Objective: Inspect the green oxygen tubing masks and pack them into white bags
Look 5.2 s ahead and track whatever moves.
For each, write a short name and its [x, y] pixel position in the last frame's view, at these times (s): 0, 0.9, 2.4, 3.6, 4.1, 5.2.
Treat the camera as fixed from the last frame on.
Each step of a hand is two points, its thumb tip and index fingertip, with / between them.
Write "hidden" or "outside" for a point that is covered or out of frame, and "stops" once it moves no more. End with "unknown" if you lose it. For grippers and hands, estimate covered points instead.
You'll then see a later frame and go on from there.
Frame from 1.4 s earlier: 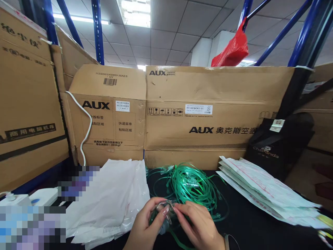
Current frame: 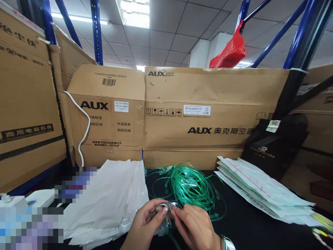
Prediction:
clear oxygen mask with green strap: [164, 216] [163, 212] [165, 215] [164, 222] [169, 224] [168, 223]
left hand: [166, 208]/[170, 205] [165, 207]/[165, 196] [169, 212]/[168, 199] [171, 222]/[170, 217] [173, 229]/[169, 219] [169, 228]/[160, 192]
right hand: [176, 214]/[172, 214] [180, 207]/[175, 201] [177, 213]/[172, 209] [167, 206]/[166, 207] [166, 209]/[169, 210] [166, 203]/[171, 208]

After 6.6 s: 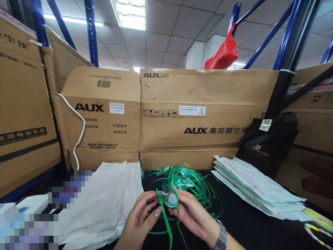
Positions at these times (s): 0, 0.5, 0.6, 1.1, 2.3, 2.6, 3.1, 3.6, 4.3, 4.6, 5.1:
clear oxygen mask with green strap: [168, 199] [161, 201] [160, 201] [154, 204] [165, 233] [166, 234] [170, 238] [167, 237] [154, 208] [150, 198] [148, 206]
coiled green oxygen tubing: hidden hidden hidden hidden [183, 183] [183, 178] [205, 147] [181, 171] [165, 194] [160, 195] [156, 201]
left hand: [158, 209]/[159, 194] [157, 202]/[157, 200] [157, 200]/[157, 199] [154, 199]/[152, 200] [167, 236]/[160, 233] [168, 238]/[161, 235] outside/[170, 233] [161, 231]/[162, 223] [149, 203]/[154, 194] [136, 196]/[142, 185] [142, 196]/[146, 181]
right hand: [173, 192]/[171, 192] [169, 194]/[166, 198] [170, 195]/[166, 198] [167, 203]/[163, 207] [188, 174]/[188, 177] [194, 169]/[193, 174] [231, 147]/[232, 155] [200, 170]/[207, 170] [182, 185]/[183, 185] [181, 183]/[180, 187] [163, 210]/[164, 206]

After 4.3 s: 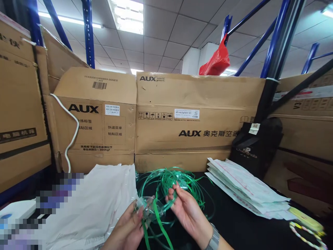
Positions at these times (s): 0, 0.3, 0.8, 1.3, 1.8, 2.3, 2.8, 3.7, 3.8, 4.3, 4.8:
clear oxygen mask with green strap: [147, 210] [143, 200] [141, 209] [146, 206] [153, 228] [152, 240] [150, 241] [151, 238] [151, 238] [152, 236] [154, 239]
coiled green oxygen tubing: [159, 197] [154, 197] [149, 204] [158, 203] [162, 202] [162, 205] [160, 209] [160, 209] [160, 209] [161, 208] [160, 205]
left hand: [142, 206]/[147, 196] [129, 199]/[136, 188] [135, 199]/[139, 184] [143, 205]/[148, 198] [159, 231]/[148, 232] [165, 249]/[156, 244] [165, 248]/[151, 248] [161, 238]/[164, 235] [161, 238]/[165, 234] [162, 235]/[162, 237] [165, 240]/[157, 242]
right hand: [175, 187]/[176, 187] [175, 185]/[173, 189] [156, 212]/[157, 208] [175, 184]/[172, 191] [181, 178]/[180, 186] [174, 184]/[173, 194] [167, 196]/[167, 199] [160, 209]/[163, 206] [160, 209]/[163, 207] [161, 208]/[163, 205] [168, 195]/[164, 192]

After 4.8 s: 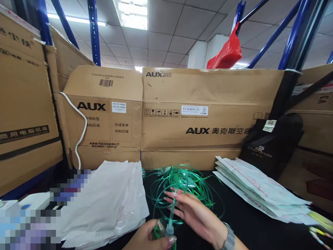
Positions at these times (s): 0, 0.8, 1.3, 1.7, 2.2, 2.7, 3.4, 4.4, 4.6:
clear oxygen mask with green strap: [163, 236] [180, 238] [218, 243] [210, 244] [199, 247] [186, 219] [197, 221] [175, 241] [172, 244]
coiled green oxygen tubing: [168, 203] [173, 204] [173, 200] [177, 234] [174, 207] [180, 192] [200, 179] [163, 196] [159, 198]
left hand: [174, 238]/[166, 239] [171, 228]/[163, 220] [168, 223]/[164, 227] [172, 224]/[162, 184] [159, 201]/[159, 206] [147, 197]/[157, 189] [173, 204]/[181, 216] [138, 186]/[141, 187] [129, 181]/[138, 188]
right hand: [176, 193]/[172, 190] [181, 189]/[183, 188] [185, 190]/[177, 191] outside [198, 176]/[198, 184] [199, 179]/[203, 183] [229, 169]/[227, 176] [187, 178]/[180, 180] [192, 175]/[178, 178]

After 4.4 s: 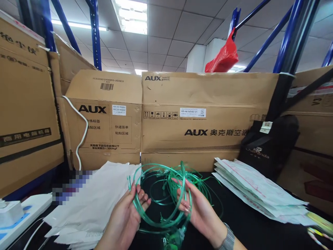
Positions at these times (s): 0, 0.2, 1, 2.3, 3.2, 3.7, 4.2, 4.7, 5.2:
clear oxygen mask with green strap: [173, 240] [170, 243] [166, 246] hidden hidden hidden outside [181, 249] outside
coiled green oxygen tubing: [161, 197] [158, 199] [161, 196] [162, 208] [158, 210] [154, 205] [153, 202] [160, 206] [162, 204]
left hand: [138, 186]/[140, 187] [129, 182]/[137, 189] [135, 182]/[142, 186] [137, 183]/[142, 178] unknown
right hand: [185, 179]/[178, 181] [190, 176]/[176, 179] [182, 188]/[177, 179] [179, 187]/[187, 201] [188, 198]/[180, 191] [178, 232]/[177, 209] [183, 204]/[175, 193] [182, 180]/[184, 199] [182, 184]/[189, 195]

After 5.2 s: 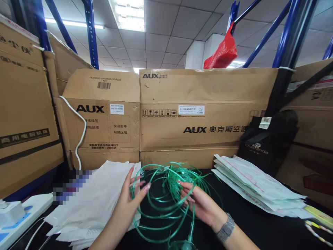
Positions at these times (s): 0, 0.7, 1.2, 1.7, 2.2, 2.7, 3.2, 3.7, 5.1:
clear oxygen mask with green strap: [182, 246] [185, 248] [182, 242] [180, 240] [176, 241] [177, 242] [187, 241] [187, 241] [184, 236]
coiled green oxygen tubing: [161, 201] [165, 208] [173, 198] [173, 192] [165, 194] [159, 196] [173, 194] [166, 189] [169, 193]
left hand: [147, 186]/[139, 170] [147, 186]/[142, 177] [152, 190]/[156, 194] unknown
right hand: [180, 182]/[188, 192] [182, 178]/[178, 185] [193, 175]/[192, 175] [201, 170]/[193, 173] [189, 176]/[188, 182] [183, 182]/[192, 189] [197, 170]/[202, 183] [189, 194]/[191, 184] [181, 178]/[184, 187]

